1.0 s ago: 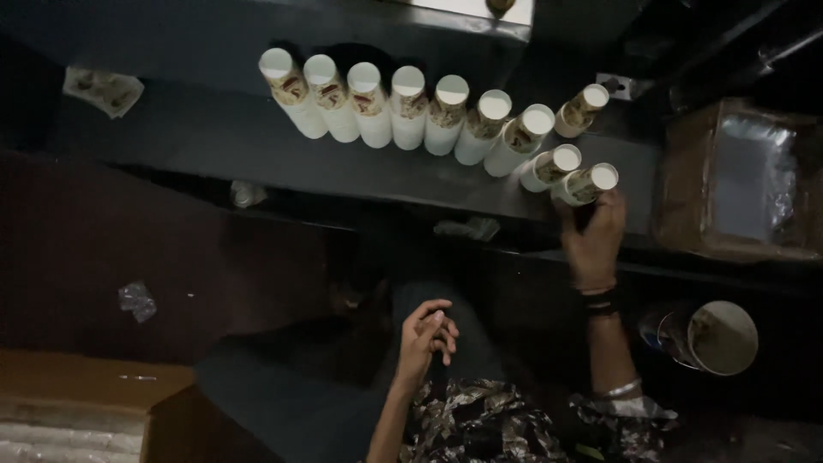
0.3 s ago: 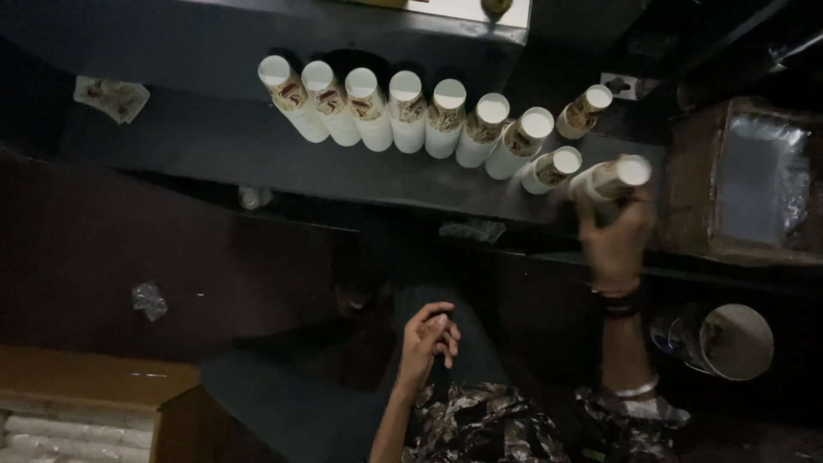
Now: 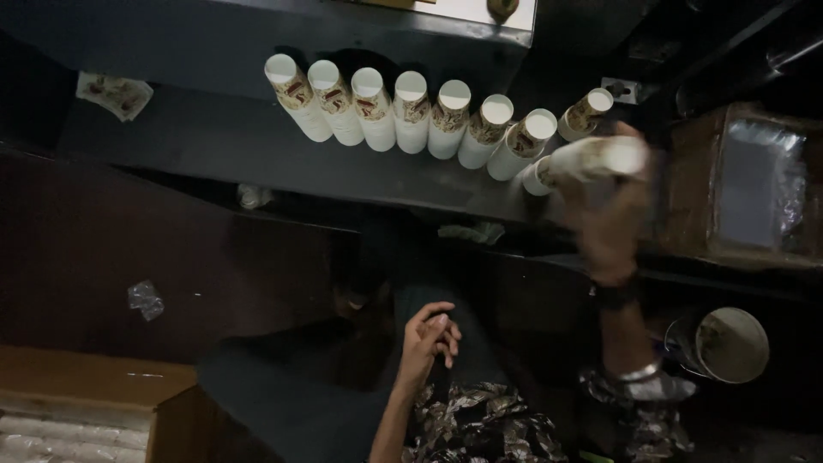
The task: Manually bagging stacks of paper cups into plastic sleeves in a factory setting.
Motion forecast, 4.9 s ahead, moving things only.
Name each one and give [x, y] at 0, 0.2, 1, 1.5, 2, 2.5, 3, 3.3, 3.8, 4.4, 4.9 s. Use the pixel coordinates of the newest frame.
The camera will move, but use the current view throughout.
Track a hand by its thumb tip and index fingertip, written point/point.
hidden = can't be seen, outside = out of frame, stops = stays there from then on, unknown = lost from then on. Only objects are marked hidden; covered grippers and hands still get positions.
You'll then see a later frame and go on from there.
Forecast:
short stack of printed paper cups: [595, 158] [573, 154] stops
bunch of clear plastic sleeves: hidden hidden [760, 161] [771, 167] [744, 213] [334, 348] [344, 377] [361, 368] [364, 373] [310, 358] [311, 361]
single clear plastic sleeve: hidden hidden hidden hidden hidden hidden hidden hidden hidden [391, 421] [353, 321]
left hand: [443, 317]/[453, 307] [443, 316]/[453, 307] [445, 315]/[456, 305] [442, 319]/[454, 308] [438, 314]/[450, 308] [346, 338]/[359, 319] [352, 357]/[313, 320] [357, 393]/[359, 362] [372, 357]/[383, 349] [336, 361]/[342, 349] [347, 362]/[353, 354]
right hand: [557, 178]/[601, 145] [535, 190]/[566, 159] [742, 180]/[746, 177] [737, 180]/[758, 177] [763, 215]/[740, 217] [358, 405]/[360, 388] [344, 354]/[339, 324] [366, 320]/[360, 309] [359, 320]/[356, 317] [385, 374]/[386, 377] [366, 341]/[363, 338]

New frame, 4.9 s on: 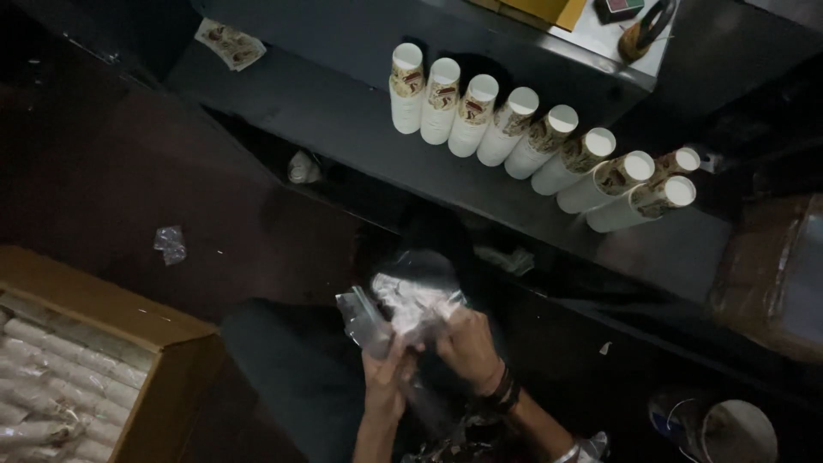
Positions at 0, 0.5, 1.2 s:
bunch of clear plastic sleeves: [368, 324] [416, 329] [647, 179]
single clear plastic sleeve: [419, 296] [437, 378] [698, 218]
left hand: [404, 334]/[409, 329] [434, 346]/[430, 342] [685, 224]/[690, 217]
right hand: [431, 317]/[426, 315] [441, 355]/[445, 366] [717, 197]/[716, 194]

